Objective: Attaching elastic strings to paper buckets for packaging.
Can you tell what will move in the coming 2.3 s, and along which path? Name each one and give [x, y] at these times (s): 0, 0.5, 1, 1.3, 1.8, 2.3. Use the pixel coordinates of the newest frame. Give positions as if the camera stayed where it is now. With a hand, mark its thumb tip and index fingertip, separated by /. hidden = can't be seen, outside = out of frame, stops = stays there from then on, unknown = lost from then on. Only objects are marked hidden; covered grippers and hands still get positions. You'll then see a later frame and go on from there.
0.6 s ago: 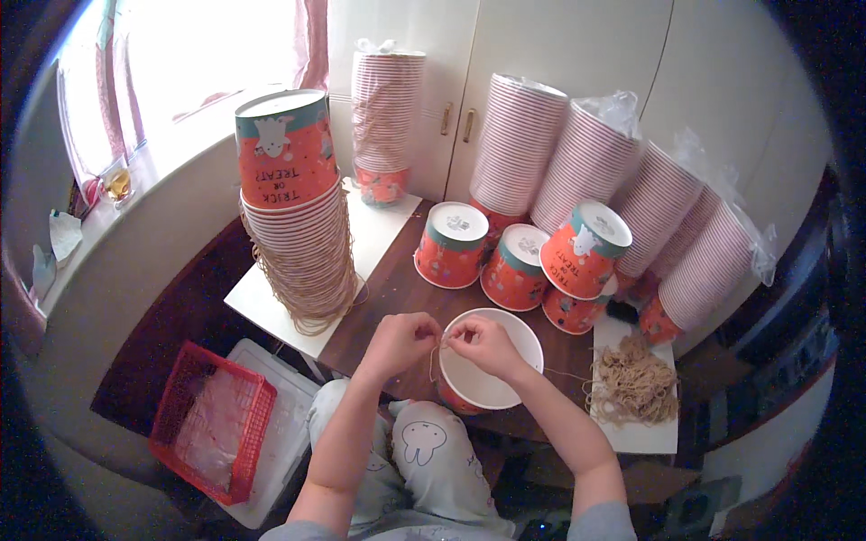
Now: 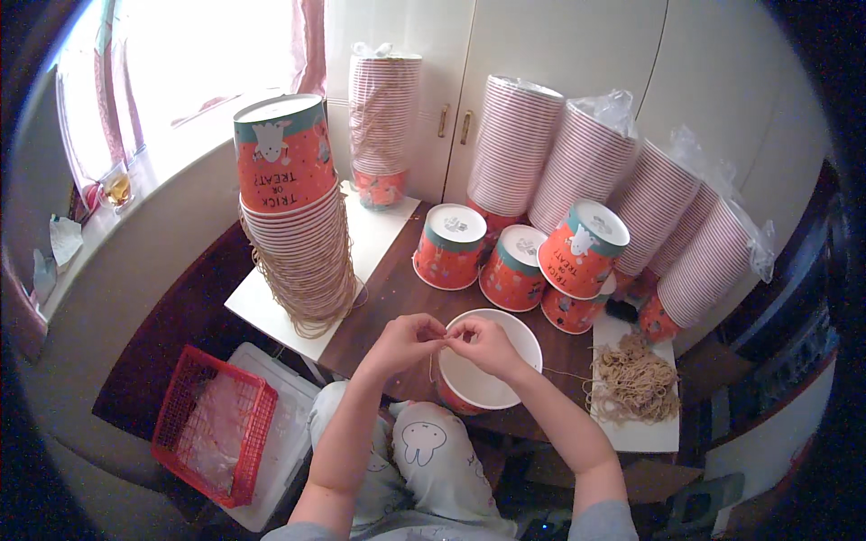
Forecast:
thin tan elastic string: [434, 357] [435, 357] [438, 355] [442, 354] [448, 354] [452, 350]
right hand: [448, 341]/[449, 336] [448, 341]/[450, 337] [458, 347]/[457, 320] [456, 350]/[453, 327] [455, 351]/[457, 338] [472, 344]/[471, 319]

